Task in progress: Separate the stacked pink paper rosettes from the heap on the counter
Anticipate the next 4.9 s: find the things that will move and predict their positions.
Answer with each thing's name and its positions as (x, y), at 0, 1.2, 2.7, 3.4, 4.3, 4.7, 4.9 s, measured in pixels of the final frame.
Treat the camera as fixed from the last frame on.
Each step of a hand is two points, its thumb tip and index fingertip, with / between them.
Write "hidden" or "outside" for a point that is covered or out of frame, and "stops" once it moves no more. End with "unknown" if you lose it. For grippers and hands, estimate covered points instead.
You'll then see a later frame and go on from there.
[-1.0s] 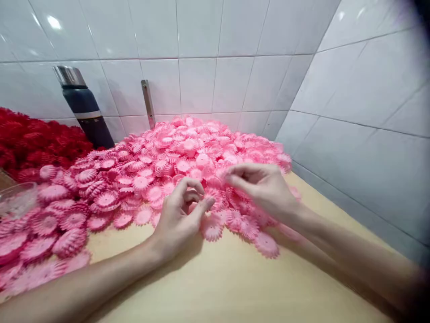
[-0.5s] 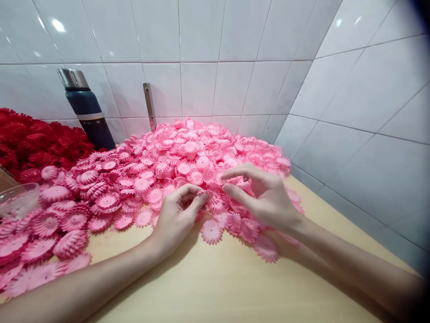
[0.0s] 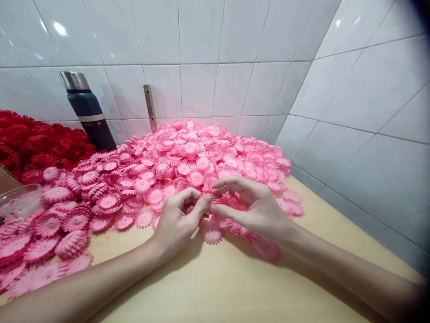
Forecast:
left hand: (213, 197)/(206, 212) (215, 202)/(208, 213) (212, 205)/(213, 214) (215, 199)/(214, 210) (208, 192)/(208, 200) (216, 201)/(215, 205) (212, 196)/(209, 209)
right hand: (214, 207)/(212, 191) (216, 209)/(210, 212) (222, 187)/(220, 190) (219, 196)/(218, 199) (233, 172)/(235, 164) (222, 193)/(218, 192) (222, 195)/(218, 192)

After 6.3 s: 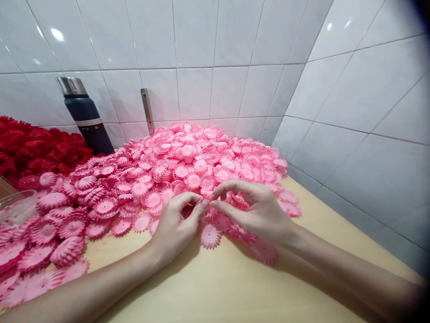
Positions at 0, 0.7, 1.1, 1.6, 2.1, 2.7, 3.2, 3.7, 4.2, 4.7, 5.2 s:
left hand: (211, 202)/(211, 211) (216, 207)/(210, 212) (211, 202)/(204, 221) (218, 208)/(214, 219) (216, 210)/(214, 214) (215, 208)/(213, 217) (213, 206)/(211, 225) (211, 211)/(217, 212) (222, 238)/(247, 224) (226, 267)/(254, 274) (226, 270)/(248, 273)
right hand: (215, 204)/(212, 198) (218, 201)/(217, 199) (216, 203)/(215, 202) (220, 204)/(215, 206) (220, 198)/(221, 203) (224, 191)/(222, 192) (217, 198)/(213, 198) (239, 167)/(236, 163) (196, 181)/(200, 192) (148, 172)/(142, 181) (146, 170)/(137, 171)

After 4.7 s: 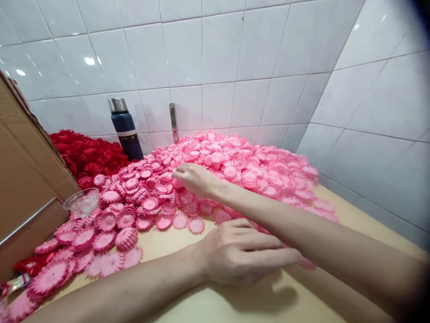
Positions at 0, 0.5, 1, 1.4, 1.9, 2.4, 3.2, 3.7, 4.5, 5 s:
pink paper rosette stack: hidden hidden hidden hidden hidden hidden (224, 178) (243, 191) (257, 181) (256, 236)
left hand: (275, 258)/(305, 265) (273, 262)/(297, 265) (272, 262)/(293, 262) (268, 257)/(295, 258) (267, 256)/(291, 257) (269, 257)/(290, 258) (239, 205)/(243, 196) (247, 203)/(236, 187) (240, 200)/(248, 194) (234, 194)/(221, 183)
right hand: (183, 175)/(177, 182) (182, 173)/(174, 174) (179, 177)/(170, 178) (198, 164)/(185, 166) (198, 165)/(191, 165) (182, 186)/(173, 181) (226, 178)/(221, 174) (249, 187)/(244, 184) (268, 179)/(246, 172) (266, 243)/(251, 232)

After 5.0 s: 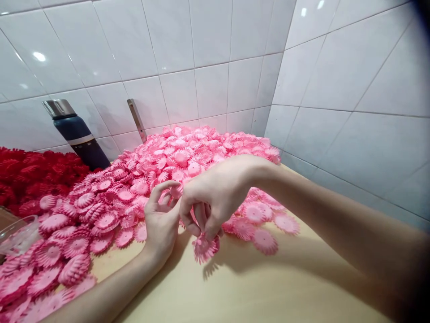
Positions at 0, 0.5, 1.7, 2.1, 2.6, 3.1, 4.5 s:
pink paper rosette stack: (205, 242) (191, 210) (184, 193) (188, 189) (193, 189) (191, 195) (193, 195)
left hand: (189, 196)/(176, 186) (201, 202)/(196, 196) (192, 193)/(192, 180) (195, 196)/(183, 177) (194, 195)/(187, 181) (193, 194)/(192, 186) (191, 192)/(194, 196)
right hand: (213, 250)/(202, 238) (204, 213)/(190, 202) (196, 199)/(195, 198) (196, 196)/(195, 200) (203, 192)/(201, 193) (204, 199)/(199, 199) (202, 199)/(203, 201)

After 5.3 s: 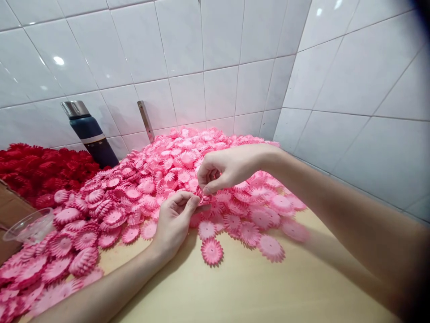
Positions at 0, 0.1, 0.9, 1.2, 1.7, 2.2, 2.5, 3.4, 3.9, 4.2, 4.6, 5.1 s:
pink paper rosette stack: (202, 194) (204, 190) (200, 192) (207, 182) (228, 144) (218, 158) (205, 194) (207, 209) (209, 209) (209, 205) (211, 214) (211, 204)
pink paper rosette: hidden hidden hidden (203, 206) (224, 250) (227, 260) stops
left hand: (202, 196)/(201, 202) (202, 196)/(200, 204) (200, 196)/(201, 201) (199, 203)/(199, 227) (220, 251)/(240, 260) (221, 231)/(212, 238) (210, 217)/(198, 217) (219, 213)/(213, 211) (213, 208)/(204, 226) (213, 205)/(210, 212) (211, 207)/(203, 208) (212, 209)/(212, 209)
right hand: (210, 194)/(215, 197) (214, 187)/(221, 190) (199, 211)/(216, 193) (211, 196)/(226, 187) (231, 156)/(247, 149) (221, 171)/(251, 166) (209, 205)/(234, 203) (217, 208)/(211, 208) (217, 211)/(209, 208) (216, 210)/(209, 204) (218, 225)/(216, 206) (219, 220)/(215, 207)

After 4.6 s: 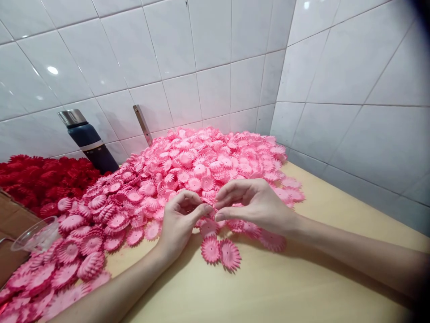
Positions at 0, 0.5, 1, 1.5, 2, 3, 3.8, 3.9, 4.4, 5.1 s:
pink paper rosette stack: (211, 211) (210, 201) (211, 202) (211, 201) (212, 201) (220, 208) (216, 204) stops
left hand: (211, 204)/(203, 206) (211, 206)/(212, 206) (211, 205)/(212, 207) (213, 207)/(214, 208) (215, 209)/(215, 209) (217, 211)/(217, 215) (215, 208)/(215, 212) (216, 208)/(215, 211) stops
right hand: (217, 221)/(215, 203) (218, 217)/(214, 204) (216, 214)/(213, 203) (216, 214)/(213, 204) (217, 217)/(213, 205) (224, 214)/(223, 210) (219, 212)/(222, 207) (219, 213)/(222, 206) (219, 207)/(218, 201) (219, 216)/(216, 200)

